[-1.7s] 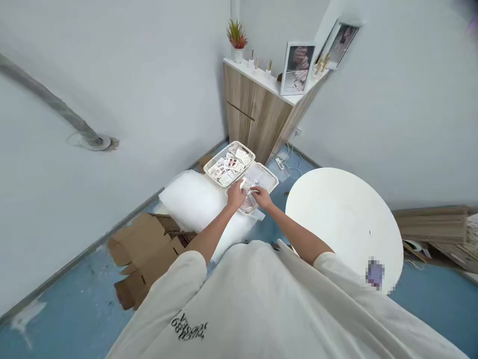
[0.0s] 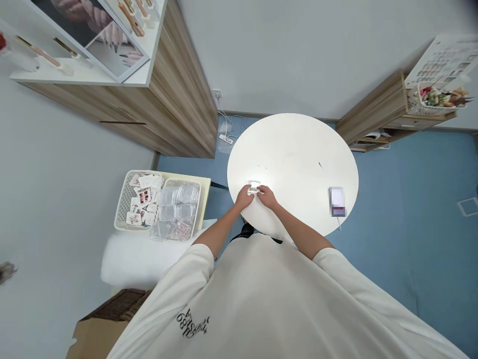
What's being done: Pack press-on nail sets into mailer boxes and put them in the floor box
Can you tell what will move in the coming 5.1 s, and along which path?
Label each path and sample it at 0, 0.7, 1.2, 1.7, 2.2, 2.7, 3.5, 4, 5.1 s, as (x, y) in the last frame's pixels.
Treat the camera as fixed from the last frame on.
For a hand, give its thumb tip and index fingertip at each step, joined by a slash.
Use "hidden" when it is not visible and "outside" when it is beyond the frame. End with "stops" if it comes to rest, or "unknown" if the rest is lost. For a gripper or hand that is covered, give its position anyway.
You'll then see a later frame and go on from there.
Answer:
white foam wrapping sheet: hidden hidden hidden hidden hidden hidden (191, 243) (230, 229) (275, 194)
left hand: (252, 195)/(252, 185) (246, 196)/(248, 184) (249, 216)/(247, 202) (241, 253)/(237, 238) (199, 276)/(195, 262) (183, 276)/(183, 261) (194, 288)/(199, 276) (224, 265)/(229, 250) (268, 220)/(267, 212)
right hand: (259, 193)/(257, 188) (255, 191)/(255, 185) (264, 209)/(260, 202) (265, 243)/(261, 235) (223, 263)/(219, 256) (207, 275)/(205, 266) (201, 265)/(201, 255) (248, 242)/(247, 231) (300, 199)/(296, 193)

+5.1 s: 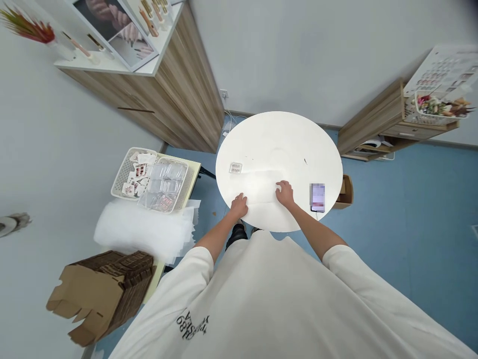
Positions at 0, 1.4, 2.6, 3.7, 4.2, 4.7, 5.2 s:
clear plastic case of press-on nails: (236, 168) (236, 168) (236, 168) (259, 180) (265, 178) stops
left hand: (245, 207)/(247, 200) (248, 206)/(254, 200) (230, 174)/(235, 167) (255, 185)/(260, 179) (261, 184)/(267, 178) (253, 184)/(257, 178) (253, 179)/(258, 176)
right hand: (278, 190)/(276, 184) (266, 199)/(269, 192) (265, 205)/(267, 199) (269, 202)/(267, 196) (271, 201)/(267, 197) (272, 198)/(268, 197) (274, 184)/(271, 184)

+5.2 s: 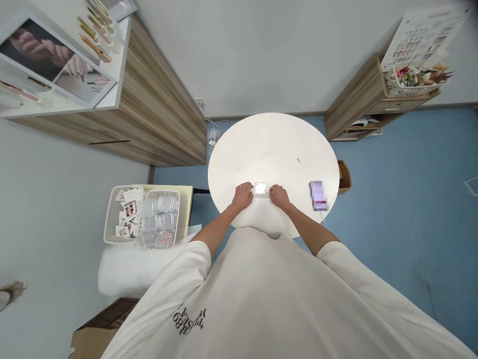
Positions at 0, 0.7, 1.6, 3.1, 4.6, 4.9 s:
white foam wrapping sheet: (259, 185) (261, 186) (263, 195) (257, 185) stops
left hand: (250, 193)/(254, 188) (256, 195)/(262, 191) (257, 205)/(260, 197) (256, 198)/(259, 184) (249, 204)/(252, 194) (247, 197)/(240, 191)
right hand: (272, 193)/(269, 192) (272, 185)/(271, 187) (268, 208)/(263, 200) (265, 188)/(265, 182) (261, 198)/(260, 189) (259, 205)/(257, 191)

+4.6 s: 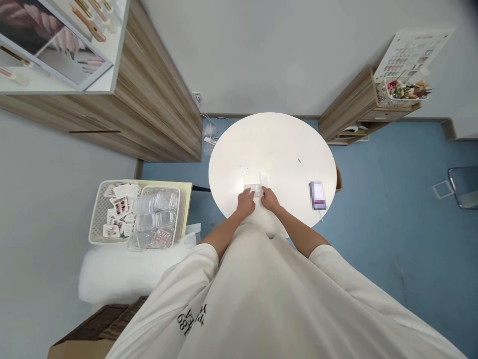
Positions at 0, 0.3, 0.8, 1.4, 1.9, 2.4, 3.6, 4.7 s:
left hand: (252, 203)/(255, 193) (250, 195)/(243, 189) (251, 191)/(249, 189) (259, 191)/(261, 189) (258, 194)/(261, 188) (258, 198)/(265, 189) (254, 205)/(256, 194) (254, 211)/(260, 194)

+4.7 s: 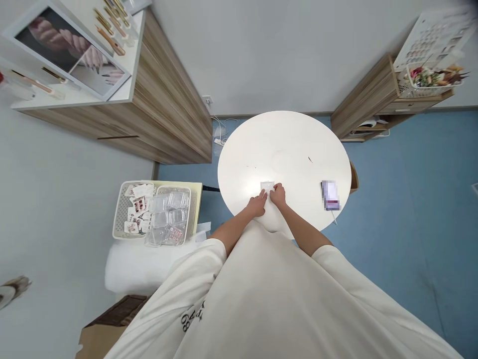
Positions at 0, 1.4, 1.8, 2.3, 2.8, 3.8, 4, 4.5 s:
white foam wrapping sheet: (267, 187) (238, 181) stops
brown cardboard mailer box blank: (99, 341) (99, 341) (99, 341) (99, 341) (99, 341) (129, 331) (131, 331) (125, 336)
left hand: (262, 211)/(268, 194) (238, 198)/(242, 189) (244, 209)/(246, 199) (245, 239)/(243, 227) (202, 281)/(199, 268) outside outside outside
right hand: (272, 192)/(274, 188) (264, 201)/(262, 197) (277, 210)/(274, 205) (276, 227)/(270, 223) (230, 251)/(224, 249) (150, 350)/(150, 344) (153, 349)/(153, 342) (148, 349)/(148, 344)

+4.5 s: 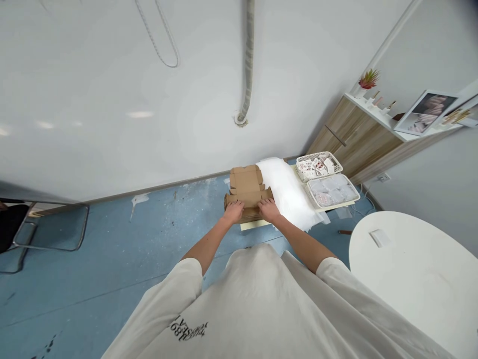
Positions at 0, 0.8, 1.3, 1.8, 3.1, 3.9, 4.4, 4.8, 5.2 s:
brown cardboard mailer box blank: (247, 189) (254, 180) (325, 187) (425, 263) (437, 285) stops
left hand: (242, 210)/(244, 210) (248, 196)/(257, 189) (310, 204)/(315, 199) (394, 263)/(395, 259) (390, 276)/(393, 277) (403, 285)/(408, 284) (400, 284)/(414, 285) (404, 285)/(415, 286) (405, 286)/(410, 285)
right hand: (261, 210)/(258, 208) (272, 192)/(265, 185) (334, 210)/(327, 199) (425, 290)/(415, 272) (413, 308)/(405, 300) (418, 303)/(410, 301) (458, 304)/(441, 299) (468, 315)/(447, 307) (410, 296)/(427, 292)

